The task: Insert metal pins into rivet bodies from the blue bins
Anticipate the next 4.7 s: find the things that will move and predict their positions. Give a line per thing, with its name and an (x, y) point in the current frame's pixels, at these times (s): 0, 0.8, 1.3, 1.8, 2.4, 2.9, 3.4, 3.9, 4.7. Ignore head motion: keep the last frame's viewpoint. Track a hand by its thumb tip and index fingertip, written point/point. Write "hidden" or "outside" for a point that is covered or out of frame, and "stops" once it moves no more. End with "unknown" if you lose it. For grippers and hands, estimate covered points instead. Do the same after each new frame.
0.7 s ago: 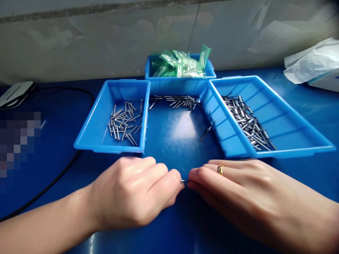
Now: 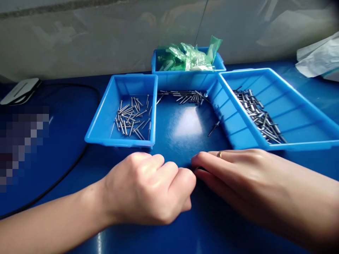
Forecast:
silver blind rivet with pin: (197, 169) (194, 171) (197, 171) (209, 205) (194, 177) (202, 179) (200, 168) (198, 180) (198, 178)
left hand: (179, 171)/(167, 189) (176, 168)/(170, 183) (186, 168)/(170, 187) (199, 192)/(199, 189) (184, 169)/(170, 188) (188, 186)/(185, 191) (186, 170)/(171, 182) (191, 174)/(195, 173) (184, 171)/(183, 180)
right hand: (206, 167)/(204, 188) (206, 167)/(215, 188) unknown

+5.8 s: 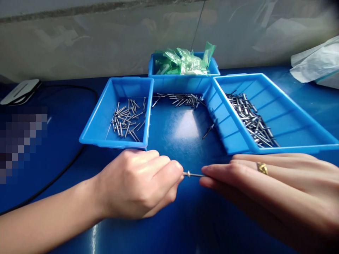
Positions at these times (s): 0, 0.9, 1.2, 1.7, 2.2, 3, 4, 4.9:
silver blind rivet with pin: (191, 174) (193, 182) (192, 182) (193, 181) (192, 181) (192, 182) (197, 185) (193, 181)
left hand: (175, 168)/(169, 181) (173, 181)/(180, 189) (172, 181)/(177, 190) (173, 180)/(175, 190) (175, 182)/(173, 190) (176, 185)/(173, 190) (182, 185)/(185, 182) (181, 178)/(177, 185)

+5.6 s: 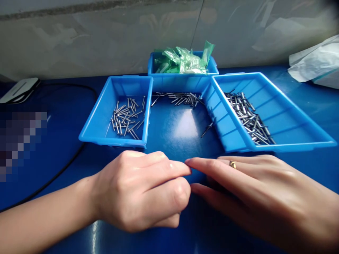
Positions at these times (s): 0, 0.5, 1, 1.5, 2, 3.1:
silver blind rivet with pin: (189, 172) (188, 168) (188, 167) (192, 165) (190, 161) hidden
left hand: (182, 187)/(176, 195) (181, 170)/(165, 179) (172, 162)/(175, 168) (174, 163)/(164, 175) (171, 163)/(164, 175) (166, 155)/(155, 173)
right hand: (196, 177)/(202, 192) (211, 163)/(205, 186) (211, 165)/(206, 188) (208, 165)/(215, 187) (206, 171)/(189, 163) (226, 178)/(199, 170)

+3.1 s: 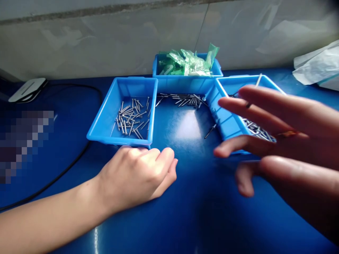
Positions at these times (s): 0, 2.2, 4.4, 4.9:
silver blind rivet with pin: (211, 131) (205, 121) (200, 126) hidden
right hand: (230, 179)/(203, 171) (181, 164)/(176, 137) unknown

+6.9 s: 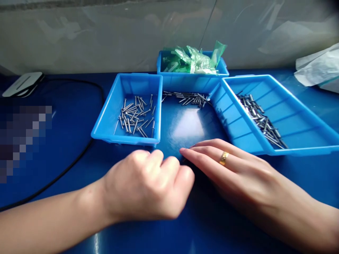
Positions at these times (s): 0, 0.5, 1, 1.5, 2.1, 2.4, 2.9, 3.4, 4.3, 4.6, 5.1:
silver blind rivet with pin: hidden hidden (199, 170) (196, 183) (193, 202) (191, 213) (198, 172) (202, 177) (212, 196) (206, 188) (198, 176)
left hand: (172, 163)/(163, 183) (181, 165)/(169, 184) (190, 167)/(169, 178) (199, 177)/(186, 175) (193, 179)/(202, 180) (195, 183)/(188, 192) (189, 168)/(174, 178) (189, 178)/(184, 184) (200, 191)/(210, 186) (196, 190)/(196, 199) (192, 170)/(177, 179)
right hand: (211, 164)/(179, 160) (206, 176)/(174, 162) (218, 177)/(195, 184) (218, 169)/(220, 200) (208, 165)/(208, 189) (204, 173)/(209, 193) (218, 177)/(226, 204) (218, 174)/(220, 195) (221, 174)/(227, 205) (212, 175)/(212, 196) (218, 178)/(217, 200)

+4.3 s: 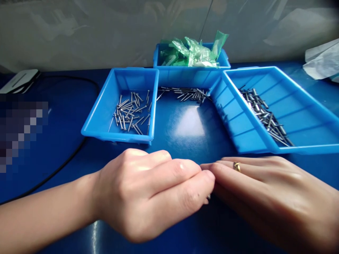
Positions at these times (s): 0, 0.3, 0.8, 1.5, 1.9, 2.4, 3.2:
silver blind rivet with pin: (208, 198) (202, 189) (194, 176) (199, 166) (202, 164) (203, 184) (189, 167)
left hand: (195, 193)/(207, 188) (191, 191)/(192, 201) (188, 170)/(173, 179) (186, 167)/(173, 176) (188, 166)/(175, 175) (185, 180)/(200, 180) (186, 162)/(173, 174)
right hand: (219, 175)/(224, 208) (209, 176)/(209, 198) (215, 179)/(215, 202) (225, 168)/(220, 193) (225, 169)/(212, 187) (214, 182)/(215, 203) (219, 172)/(217, 199)

